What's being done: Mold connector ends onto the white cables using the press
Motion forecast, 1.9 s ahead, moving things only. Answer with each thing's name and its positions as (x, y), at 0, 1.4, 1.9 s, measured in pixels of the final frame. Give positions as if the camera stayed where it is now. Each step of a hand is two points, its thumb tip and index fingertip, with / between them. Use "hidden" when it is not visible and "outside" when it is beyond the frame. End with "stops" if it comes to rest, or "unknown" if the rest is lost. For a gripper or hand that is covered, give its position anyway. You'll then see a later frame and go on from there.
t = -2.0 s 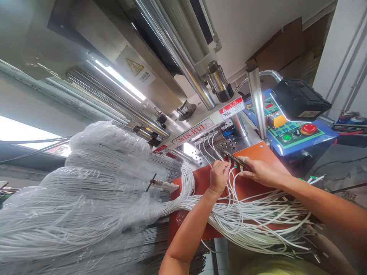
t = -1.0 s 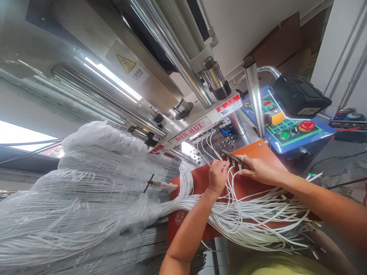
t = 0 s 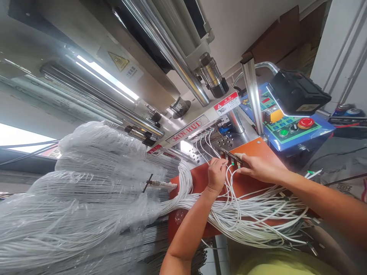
left hand: (224, 163)/(229, 163) (221, 157)/(223, 156) (222, 157)/(224, 156)
right hand: (238, 171)/(238, 165) (238, 168)/(237, 164) (238, 169)/(233, 158)

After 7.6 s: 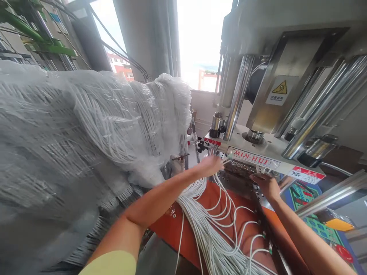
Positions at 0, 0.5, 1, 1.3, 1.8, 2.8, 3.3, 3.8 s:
metal connector fixture bar: (270, 231) (270, 231) (274, 243) (267, 243) (256, 233) (244, 167) (241, 166) (239, 165)
metal connector fixture bar: (248, 171) (289, 220) (279, 216) (262, 207) (265, 213) stops
small bunch of white cables: (220, 180) (203, 161) hidden hidden hidden hidden hidden hidden
small bunch of white cables: (247, 233) (247, 233) (246, 238) (242, 242) (237, 245) (235, 187) stops
left hand: (222, 167)/(219, 169) (201, 147)/(196, 150) (254, 217)/(263, 212) (243, 221)/(250, 216) (242, 223)/(249, 216) (234, 166)/(232, 160) (232, 158)/(234, 158) (229, 160)/(233, 159)
right hand: (252, 174)/(254, 177) (315, 240)/(314, 239) (288, 222)/(291, 226) (268, 210)/(270, 217) (265, 257)/(262, 226) unknown

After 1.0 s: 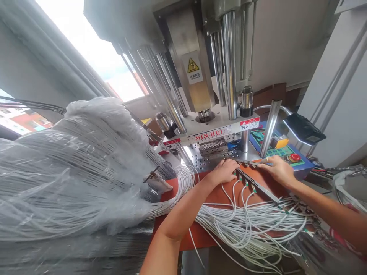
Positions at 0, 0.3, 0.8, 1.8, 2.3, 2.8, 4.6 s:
metal connector fixture bar: (256, 185) (252, 189) (243, 187) (215, 144) (212, 144) (210, 145) (220, 144)
metal connector fixture bar: (252, 163) (239, 166) (241, 169) stops
small bunch of white cables: (240, 196) (238, 201) (236, 206) (217, 164) (215, 164) (215, 163) (217, 168)
left hand: (238, 177)/(242, 169) (232, 186)/(234, 179) (231, 188)/(234, 179) (208, 148)/(204, 144) (202, 143)/(204, 142) (201, 146)/(203, 143) (216, 152)/(220, 146)
right hand: (259, 164)/(263, 164) (244, 165)/(248, 168) (256, 198)/(245, 179) unknown

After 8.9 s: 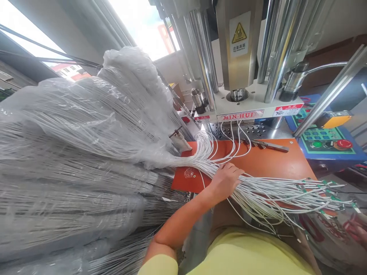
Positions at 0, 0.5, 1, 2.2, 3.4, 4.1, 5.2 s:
metal connector fixture bar: (267, 145) (267, 145) (267, 145) (267, 145) (264, 147) (269, 152) (267, 153)
small bunch of white cables: (244, 176) (254, 170) (243, 168) (271, 183) (245, 166) (258, 174) (258, 175)
left hand: (239, 180)/(243, 177) (241, 170)/(238, 171) (236, 169)/(234, 172) (278, 188)/(276, 192) (260, 157)/(252, 156) (269, 168)/(272, 168) (267, 167)/(273, 167)

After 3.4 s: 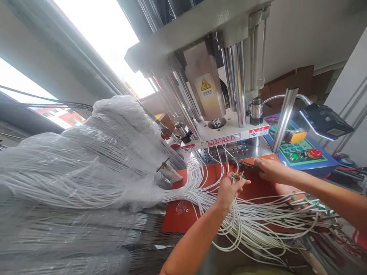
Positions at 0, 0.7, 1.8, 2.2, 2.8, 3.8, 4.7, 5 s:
small bunch of white cables: (235, 191) (250, 197) (250, 198) (249, 197) (245, 195) stops
left hand: (247, 179)/(240, 178) (258, 188)/(261, 188) (257, 188)/(262, 186) (258, 186)/(261, 184) (253, 180)/(252, 181) (245, 173)/(246, 171) (247, 176)/(244, 173) (250, 176)/(251, 175)
right hand: (262, 170)/(255, 167) (265, 183)/(258, 179) (263, 184)/(259, 181) (264, 186)/(258, 178) (259, 185)/(256, 175) (260, 185)/(257, 178) (259, 185)/(258, 180) (259, 185)/(259, 181)

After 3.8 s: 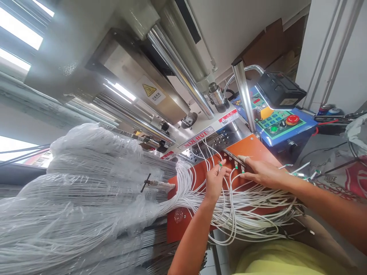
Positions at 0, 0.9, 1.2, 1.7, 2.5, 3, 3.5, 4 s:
left hand: (227, 166)/(229, 162) (228, 169)/(227, 166) (232, 167)/(234, 165) (232, 165)/(234, 165) (220, 160)/(219, 153) (222, 158)/(224, 157) (225, 160)/(227, 159) (228, 162)/(229, 162)

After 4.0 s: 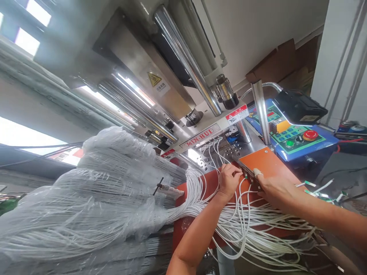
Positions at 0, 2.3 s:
small bunch of white cables: (243, 197) (240, 184)
left hand: (240, 172)/(241, 173) (213, 147)/(217, 152)

